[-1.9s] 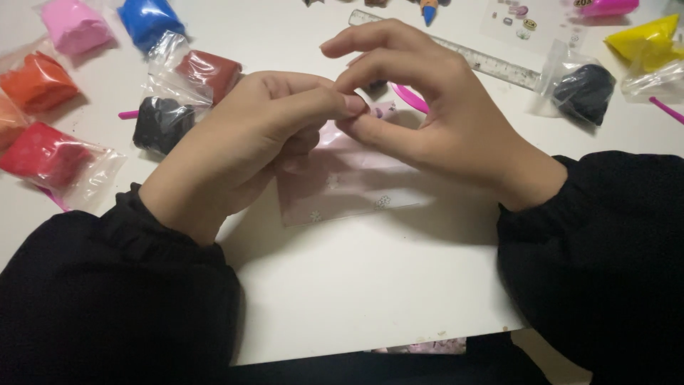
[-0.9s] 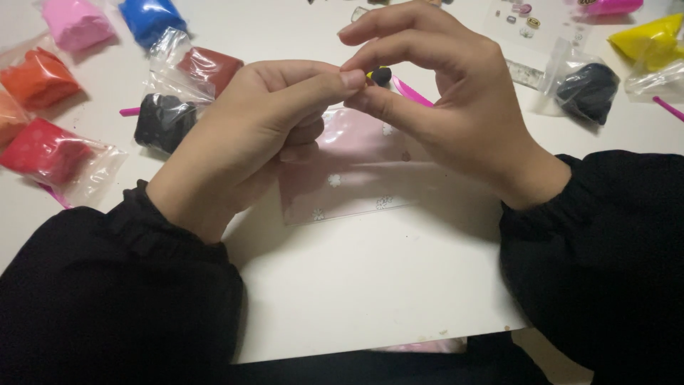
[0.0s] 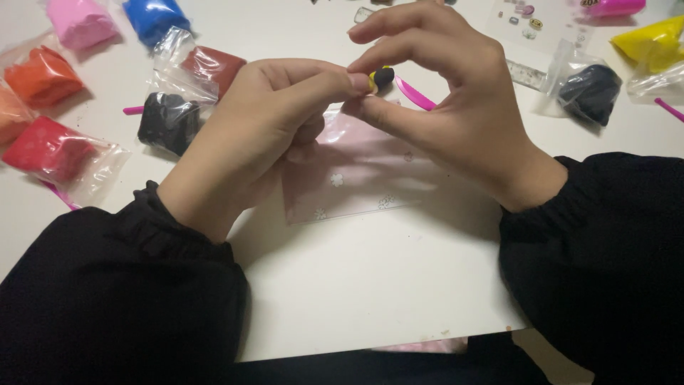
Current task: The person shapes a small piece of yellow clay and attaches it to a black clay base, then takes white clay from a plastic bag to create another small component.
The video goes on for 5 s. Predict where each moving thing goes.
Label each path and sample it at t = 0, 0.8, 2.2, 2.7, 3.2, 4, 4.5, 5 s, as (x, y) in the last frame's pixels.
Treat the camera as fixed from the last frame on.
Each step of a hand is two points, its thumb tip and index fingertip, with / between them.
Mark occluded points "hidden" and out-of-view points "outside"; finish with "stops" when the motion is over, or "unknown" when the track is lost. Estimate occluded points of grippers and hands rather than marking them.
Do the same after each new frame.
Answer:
left hand: (365, 82)/(355, 110) (368, 77)/(351, 113) (372, 89)/(383, 104) (375, 92)/(376, 113) (364, 76)/(318, 107) (357, 107)/(364, 128) (360, 90)/(330, 119) (360, 90)/(362, 110)
right hand: (345, 93)/(358, 72) (349, 91)/(358, 70) (346, 86)/(359, 91) (360, 94)/(359, 94) (349, 81)/(349, 69) (346, 115)/(337, 99) (340, 103)/(345, 82) (341, 100)/(350, 87)

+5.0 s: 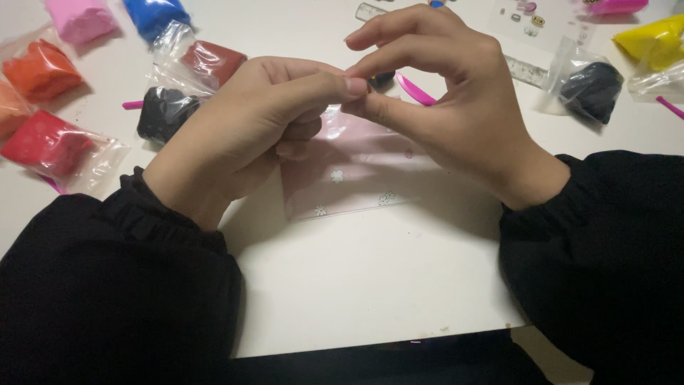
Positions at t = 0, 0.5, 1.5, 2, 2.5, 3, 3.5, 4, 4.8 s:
left hand: (362, 85)/(364, 106) (361, 74)/(317, 104) (361, 68)/(317, 103) (361, 70)/(326, 104) (362, 71)/(297, 102) (363, 68)/(333, 100) (365, 73)/(341, 104) (367, 69)/(331, 110) (360, 75)/(365, 92)
right hand: (343, 95)/(352, 82) (343, 99)/(348, 68) (347, 87)/(353, 68) (346, 85)/(353, 69) (348, 81)/(357, 72) (351, 78)/(354, 73) (350, 83)/(360, 85) (351, 81)/(358, 70) (367, 56)/(364, 67)

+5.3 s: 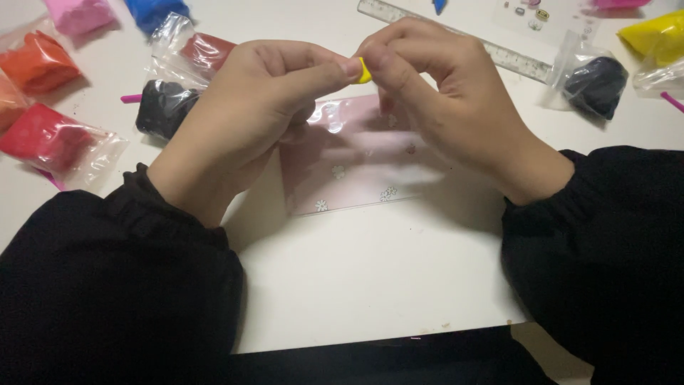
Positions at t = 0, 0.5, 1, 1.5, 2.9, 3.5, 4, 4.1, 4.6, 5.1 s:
flattened yellow clay piece: (363, 72) (365, 71) hidden hidden (364, 73) (375, 94) (368, 83) (363, 78) (362, 68) (358, 69)
small yellow clay scrap: hidden hidden (296, 91) (294, 88) hidden (309, 97) (309, 94) stops
left hand: (363, 64)/(354, 87) (366, 54)/(370, 82) (341, 18)/(381, 79) (341, 20)/(385, 68) (372, 75)/(347, 132) (372, 75)/(358, 116) (369, 54)/(360, 102) (359, 37)/(341, 101) (385, 68)/(352, 113) (372, 73)/(351, 109)
right hand: (374, 53)/(379, 109) (374, 46)/(377, 96) (363, 67)/(364, 98) (363, 60)/(380, 94) (373, 53)/(357, 105) (375, 58)/(358, 101) (374, 56)/(358, 93) (377, 55)/(355, 86) (371, 62)/(378, 96) (369, 62)/(367, 83)

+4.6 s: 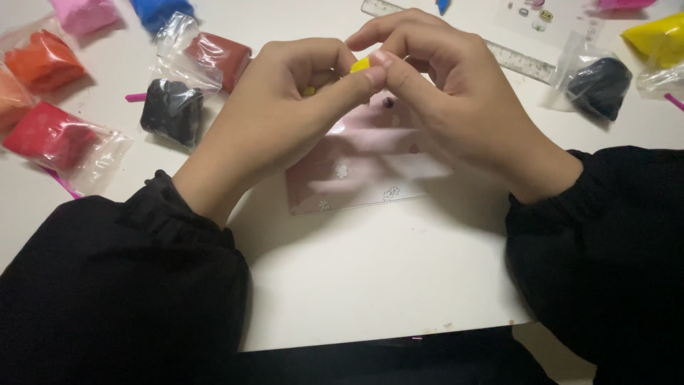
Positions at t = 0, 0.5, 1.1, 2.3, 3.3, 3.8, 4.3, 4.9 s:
flattened yellow clay piece: (361, 67) (358, 69) (364, 56) (362, 111) (342, 139) (345, 146) stops
small yellow clay scrap: (309, 91) (306, 92) (302, 88) hidden hidden hidden (328, 72) (386, 33)
left hand: (384, 68)/(352, 113) (372, 73)/(351, 109) (379, 58)/(382, 92) (327, 67)/(347, 102) (313, 51)/(323, 86) (343, 112)/(318, 104) (301, 24)/(345, 35) (355, 107)/(343, 96)
right hand: (371, 61)/(378, 95) (369, 61)/(367, 83) (377, 48)/(367, 69) (360, 89)/(365, 109) (375, 121)/(343, 143) (355, 136)/(345, 137) (369, 62)/(360, 28) (392, 44)/(388, 56)

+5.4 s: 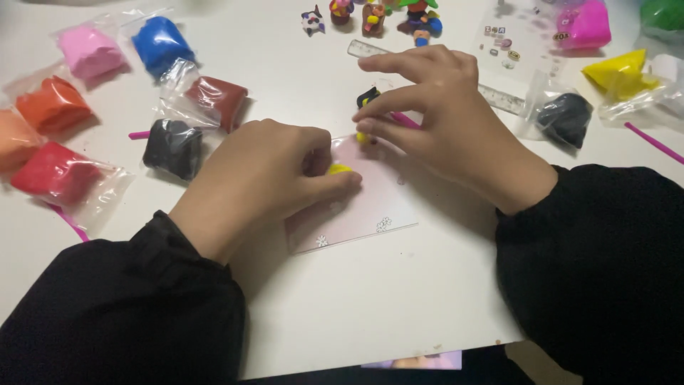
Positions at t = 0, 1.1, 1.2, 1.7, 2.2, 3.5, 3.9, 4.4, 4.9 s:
flattened yellow clay piece: (339, 170) (328, 145) (327, 143) (332, 151) stops
small yellow clay scrap: (362, 137) (338, 113) stops
plastic bag of white clay: hidden hidden (513, 16) (342, 65) (308, 39) (370, 67) (383, 79) (373, 78) (338, 102)
pink flower-patterned plastic sheet: (351, 194) (347, 180) (349, 174) stops
left hand: (347, 181)/(312, 187) (342, 161)/(310, 171) (338, 155)/(305, 159) (327, 71)/(331, 121) (300, 45)/(314, 104) (348, 92)/(348, 135) (356, 110)/(346, 132) (362, 104)/(326, 139) (362, 99)/(336, 129)

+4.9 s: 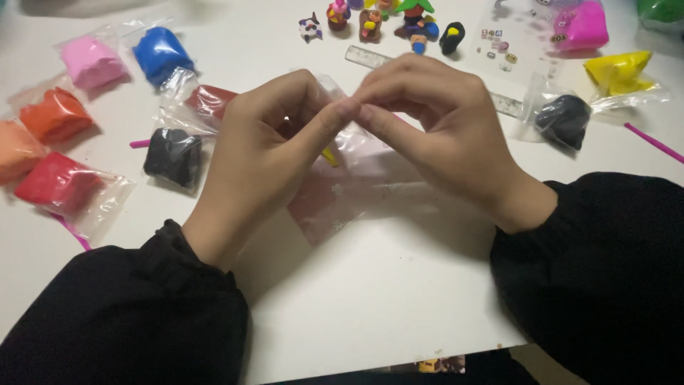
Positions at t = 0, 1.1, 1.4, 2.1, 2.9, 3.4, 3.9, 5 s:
plastic bag of white clay: (333, 107) (342, 103) (341, 108) (350, 117) (349, 116) (317, 71) (321, 89) (332, 104)
small white clay piece: hidden hidden hidden hidden (386, 89) (364, 148) (367, 137) (367, 137)
left hand: (356, 104)/(332, 134) (369, 137)/(331, 76) (367, 142)/(333, 90) (379, 151)/(361, 123) (380, 147)/(368, 128) (322, 76)/(332, 81) (343, 89)/(340, 94) (357, 99)/(354, 109)
right hand: (357, 113)/(354, 106) (388, 99)/(378, 89) (375, 110)/(363, 83) (371, 119)/(355, 90) (375, 95)/(362, 99) (364, 156)/(354, 136) (385, 83)/(377, 78) (376, 130)/(355, 103)

